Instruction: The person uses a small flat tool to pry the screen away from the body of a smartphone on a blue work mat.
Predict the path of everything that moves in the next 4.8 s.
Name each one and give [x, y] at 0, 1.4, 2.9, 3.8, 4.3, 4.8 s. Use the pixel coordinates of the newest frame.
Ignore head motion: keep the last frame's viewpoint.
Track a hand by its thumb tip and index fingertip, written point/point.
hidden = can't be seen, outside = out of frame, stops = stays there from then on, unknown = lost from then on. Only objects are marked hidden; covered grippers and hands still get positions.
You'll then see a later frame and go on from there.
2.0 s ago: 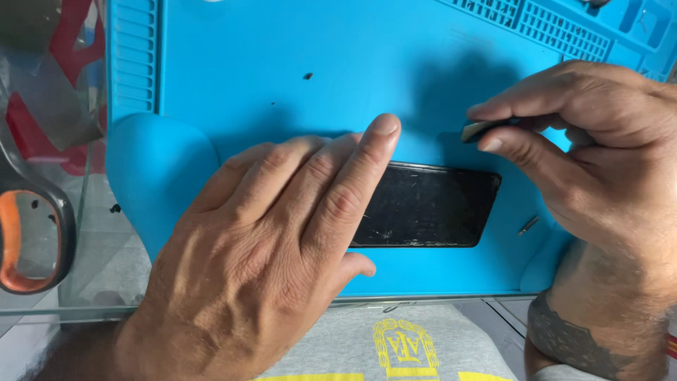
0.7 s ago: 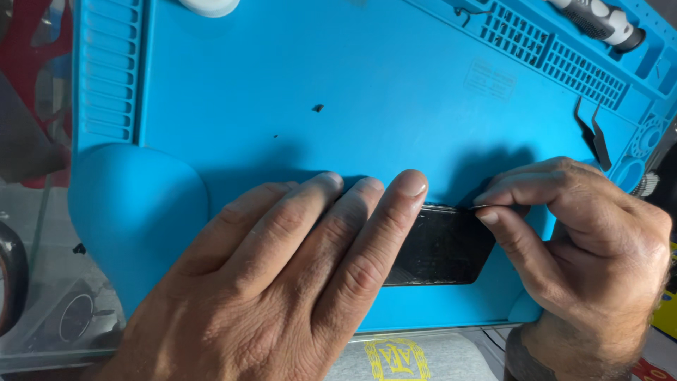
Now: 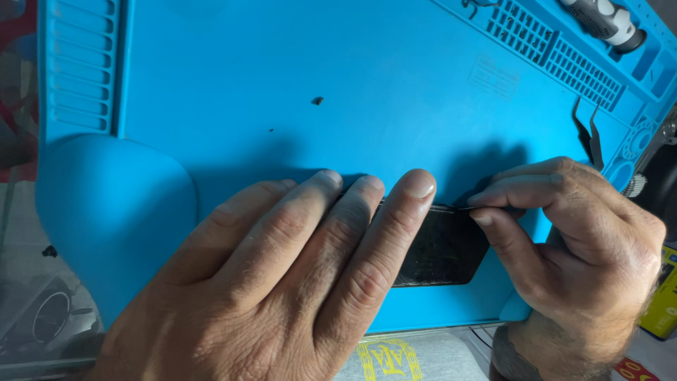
small flat black pry tool: [472, 207] [464, 215] [492, 213] [453, 211] [444, 179] [445, 179]
black smartphone with cracked screen: [402, 246] [409, 257] [414, 252] [377, 275] [377, 287] [371, 288]
left hand: [380, 258]/[409, 193] [398, 275]/[426, 208] [378, 282]/[403, 217] [371, 273]/[386, 191] [373, 250]/[375, 167] [363, 246]/[365, 154]
right hand: [470, 201]/[484, 202] [462, 203]/[477, 208] [491, 212]/[501, 214] [464, 201]/[472, 195] [415, 173]/[427, 163] [415, 172]/[431, 162]

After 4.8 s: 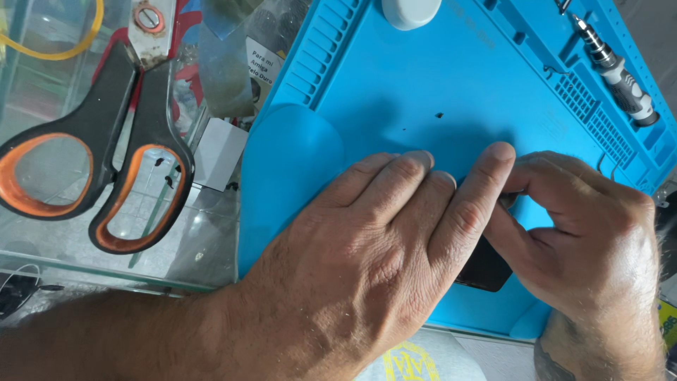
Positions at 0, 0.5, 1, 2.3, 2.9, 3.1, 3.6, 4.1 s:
small flat black pry tool: [508, 198] [507, 198] [504, 204] hidden hidden hidden [494, 217] [510, 223]
black smartphone with cracked screen: [478, 259] [477, 260] [477, 263] [474, 263] [475, 257] [477, 255] [471, 249] [460, 245]
left hand: [464, 231]/[502, 159] [466, 233]/[502, 159] [470, 243]/[501, 165] [466, 234]/[501, 167] [467, 220]/[507, 160] [470, 215]/[510, 153] [473, 206]/[514, 148] [463, 218]/[506, 157]
right hand: [483, 189]/[497, 184] [477, 186]/[498, 187] [463, 197]/[494, 198] [462, 191]/[485, 197] [482, 194]/[491, 203] [484, 196]/[494, 205] [494, 212]/[508, 215] [511, 220]/[520, 223]

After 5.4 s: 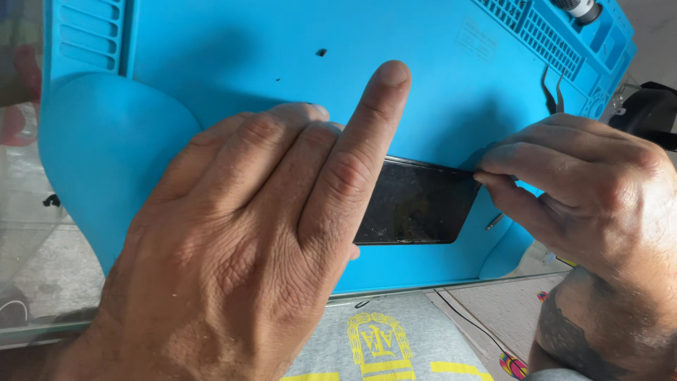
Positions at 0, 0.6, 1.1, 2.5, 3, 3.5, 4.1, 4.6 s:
small flat black pry tool: [477, 171] [487, 178] [526, 225] [514, 278] [527, 201] [447, 171] [420, 172] [421, 172]
black smartphone with cracked screen: [381, 201] [384, 210] [399, 215] [399, 215] [399, 215] [388, 214] [388, 225] [387, 226]
left hand: [362, 203]/[382, 116] [352, 271]/[395, 121] [373, 307]/[410, 158] [436, 352]/[415, 348] [365, 299]/[424, 178] [368, 282]/[420, 157] [366, 209]/[411, 118] [365, 209]/[403, 121]
right hand: [478, 171]/[482, 168] [505, 172]/[494, 173] [543, 221]/[542, 208] [521, 276]/[526, 264] [539, 189]/[540, 200] [458, 168]/[466, 166] [414, 161]/[425, 166] [405, 157]/[422, 162]

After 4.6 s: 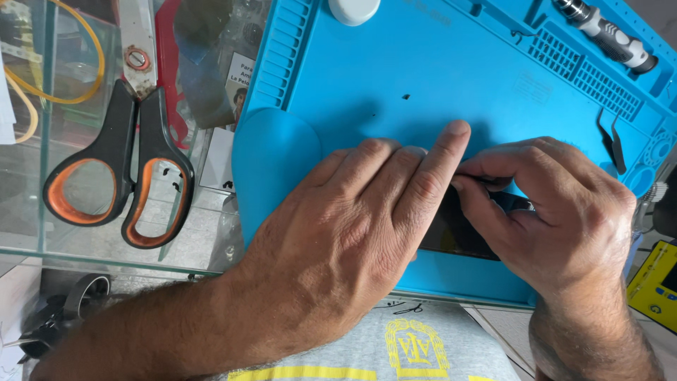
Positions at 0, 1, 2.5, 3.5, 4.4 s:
small flat black pry tool: [471, 179] [470, 180] [479, 176] [471, 175] [495, 184]
left hand: [424, 200]/[459, 134] [426, 196]/[454, 129] [404, 193]/[454, 122] [414, 170]/[443, 106] [407, 171]/[450, 109]
right hand: [457, 166]/[472, 170] [452, 173]/[459, 171] [478, 178]/[485, 172] [452, 160]/[453, 171] [495, 183]/[501, 183]

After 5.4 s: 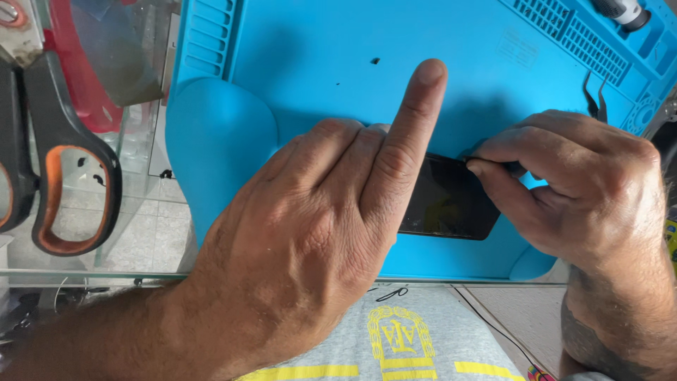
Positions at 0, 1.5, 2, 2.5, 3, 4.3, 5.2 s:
small flat black pry tool: [473, 160] [461, 159] [461, 152] [455, 152] [452, 150] [513, 110] [505, 122]
black smartphone with cracked screen: [417, 196] [415, 199] [413, 198] [416, 197] [420, 198] [442, 205] [442, 205]
left hand: [385, 149]/[434, 81] [395, 151]/[430, 75] [390, 148]/[429, 79] [401, 152]/[431, 73] [405, 149]/[429, 74] [403, 212]/[384, 183] [385, 184]/[422, 150]
right hand: [474, 153]/[484, 160] [467, 144]/[465, 158] [469, 134]/[472, 140] [454, 143]/[470, 147] [446, 136]/[464, 147] [513, 113]/[534, 92] [505, 123]/[511, 104]

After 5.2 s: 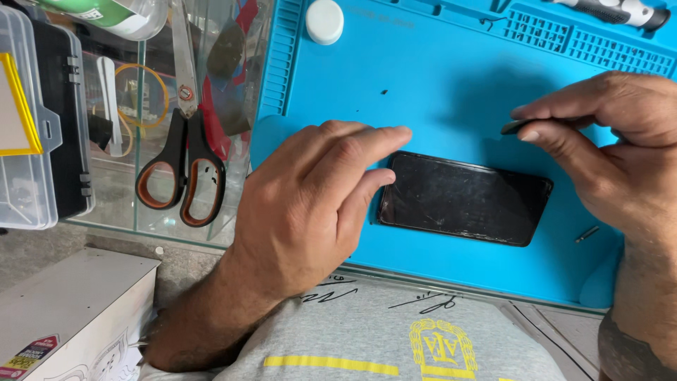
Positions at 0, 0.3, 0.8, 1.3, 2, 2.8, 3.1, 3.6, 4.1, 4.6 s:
small flat black pry tool: [516, 126] [513, 135] [444, 149] [431, 155] [432, 154] [438, 152] [441, 152] [446, 155] stops
black smartphone with cracked screen: [463, 199] [463, 199] [428, 192] [419, 190] [417, 191] [417, 192] [417, 193] [420, 196] [424, 201] [422, 194]
left hand: [391, 170]/[401, 135] [405, 247]/[388, 106] [392, 231]/[397, 98] [372, 160]/[393, 98] [390, 153]/[393, 95] [395, 152]/[391, 94] [397, 154]/[392, 95] [391, 153]/[398, 93] [398, 159]/[395, 104] [392, 156]/[394, 96]
right hand: [515, 126]/[520, 111] [518, 132]/[520, 129] [451, 141]/[457, 136] [435, 141]/[446, 147] [437, 141]/[447, 146] [436, 139]/[445, 145] [424, 142]/[438, 143] [419, 139]/[426, 145] [421, 149]/[426, 150] [441, 150]/[458, 158]

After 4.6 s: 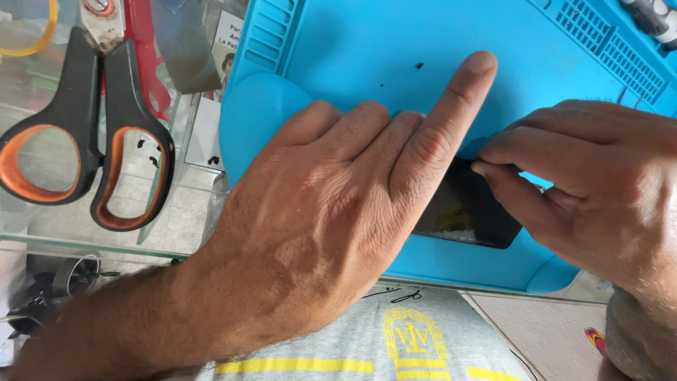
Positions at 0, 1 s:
small flat black pry tool: [475, 161] [516, 169]
black smartphone with cracked screen: [444, 200] [461, 191]
left hand: [430, 156]/[478, 83] [408, 145]/[484, 79]
right hand: [474, 149]/[492, 162] [534, 151]/[522, 161]

